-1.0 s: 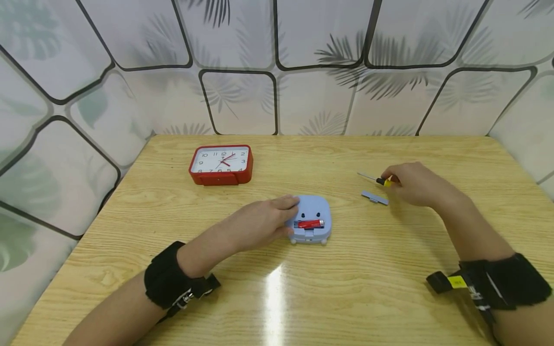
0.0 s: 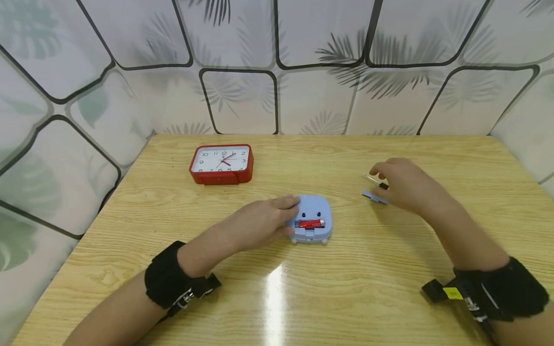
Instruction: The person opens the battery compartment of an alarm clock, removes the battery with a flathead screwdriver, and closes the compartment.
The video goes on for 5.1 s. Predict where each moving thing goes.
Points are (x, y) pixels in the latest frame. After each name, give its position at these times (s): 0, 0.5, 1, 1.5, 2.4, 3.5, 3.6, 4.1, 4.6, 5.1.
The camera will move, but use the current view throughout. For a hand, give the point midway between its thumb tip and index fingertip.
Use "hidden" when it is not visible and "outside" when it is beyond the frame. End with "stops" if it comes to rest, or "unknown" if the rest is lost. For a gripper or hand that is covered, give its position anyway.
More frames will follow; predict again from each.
red battery: (312, 224) (312, 224) (312, 224) (316, 224) (353, 192) (365, 205) stops
right hand: (370, 186) (325, 219) (321, 230) (326, 226) (360, 190) (365, 201) (366, 201) (375, 195) (376, 204) (380, 196)

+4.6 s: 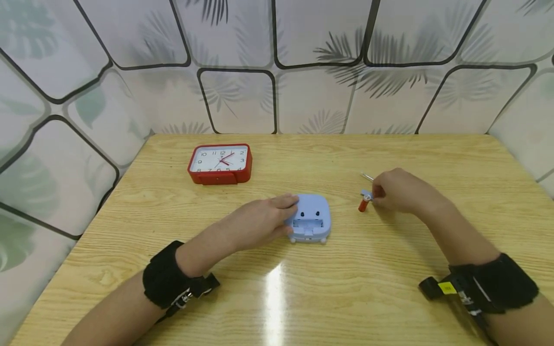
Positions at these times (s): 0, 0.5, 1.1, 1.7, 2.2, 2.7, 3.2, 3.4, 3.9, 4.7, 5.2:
light blue battery cover: (371, 196) (372, 189) (357, 190) (315, 221) (309, 230) (309, 231) (310, 231) (310, 232) (310, 234) (316, 240) (315, 227)
light blue alarm clock: (309, 217) (309, 217) (309, 217) (310, 219) (310, 223) (312, 225) (312, 225) (312, 225) (312, 225) (314, 230) (313, 217)
left hand: (295, 222) (295, 221) (295, 222) (296, 224) (297, 227) (299, 230) (299, 229) (299, 230) (299, 229) (301, 234) (306, 218)
right hand: (374, 203) (378, 195) (361, 199) (329, 231) (320, 237) (320, 236) (317, 235) (317, 236) (317, 239) (311, 230) (313, 217)

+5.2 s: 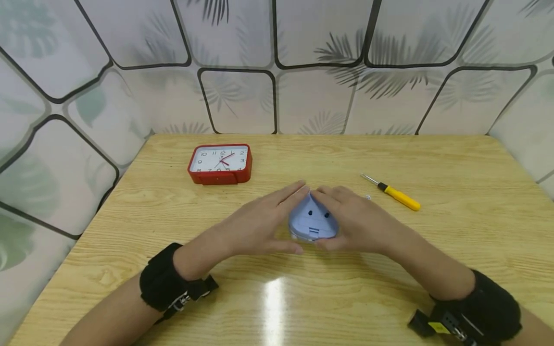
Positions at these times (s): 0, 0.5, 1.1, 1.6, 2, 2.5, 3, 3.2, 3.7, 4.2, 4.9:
light blue battery cover: (314, 228) (316, 214) (316, 216) hidden hidden hidden hidden hidden hidden hidden hidden
light blue alarm clock: (313, 218) (307, 200) (301, 197) (295, 194) (281, 192) (249, 197) (229, 209) (223, 208) (212, 208) (198, 206) (195, 205)
left hand: (306, 219) (298, 193) (297, 195) (293, 192) (283, 190) (256, 196) (235, 209) (230, 210) (219, 211) (208, 206) (229, 174)
right hand: (313, 218) (310, 205) (309, 203) (310, 200) (320, 197) (358, 172) (379, 182) (387, 188) (393, 191) stops

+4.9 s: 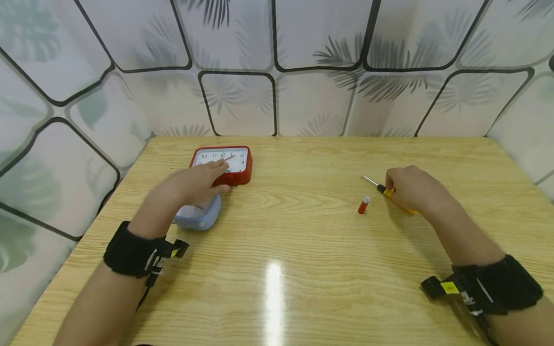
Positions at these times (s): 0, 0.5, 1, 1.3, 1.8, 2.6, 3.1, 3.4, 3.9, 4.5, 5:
red alarm clock: (221, 165) (226, 167) (250, 178) (264, 186) (270, 204) (271, 208) (274, 224) (280, 219) (284, 213) (288, 201) (283, 189)
left hand: (229, 176) (236, 186) (262, 206) (277, 221) (285, 226) (280, 212) (282, 221) (283, 213) (283, 208) (287, 199) (284, 186)
right hand: (392, 190) (389, 193) (388, 193) (388, 193) (388, 193) (387, 194) (387, 193) (385, 184) (381, 167) (356, 173) (319, 195)

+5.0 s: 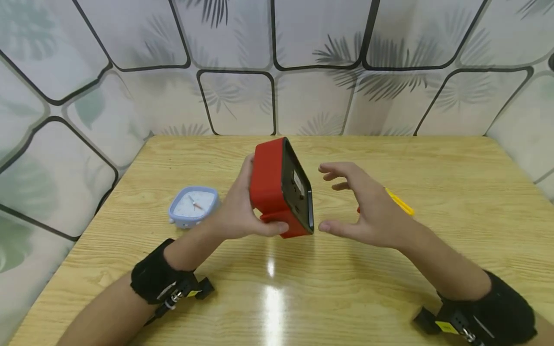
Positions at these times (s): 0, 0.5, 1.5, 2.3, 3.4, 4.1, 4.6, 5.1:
red alarm clock: (282, 188) (286, 193) (316, 182) (319, 197) (324, 206) (324, 211) stops
black battery cover: hidden (299, 206) (317, 194) (319, 204) (322, 214) (323, 219) (322, 217) (325, 214)
left hand: (283, 185) (291, 217) (275, 165) (285, 188) (290, 195) (294, 201) stops
right hand: (319, 194) (313, 204) (341, 183) (338, 193) (326, 224) (326, 232) (329, 227) (331, 224)

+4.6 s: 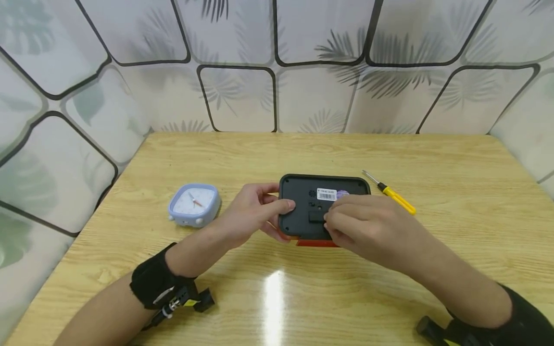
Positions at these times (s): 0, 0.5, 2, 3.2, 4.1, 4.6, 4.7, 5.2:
red alarm clock: (325, 210) (325, 210) (322, 202) (321, 199) (311, 208) (306, 215) (303, 219) (301, 225)
black battery cover: (324, 216) (326, 213) (374, 168) (380, 203) stops
left hand: (296, 199) (295, 199) (289, 192) (289, 189) (284, 196) (281, 202) (280, 207) (276, 212)
right hand: (331, 227) (333, 223) (385, 175) (382, 190) (392, 197) stops

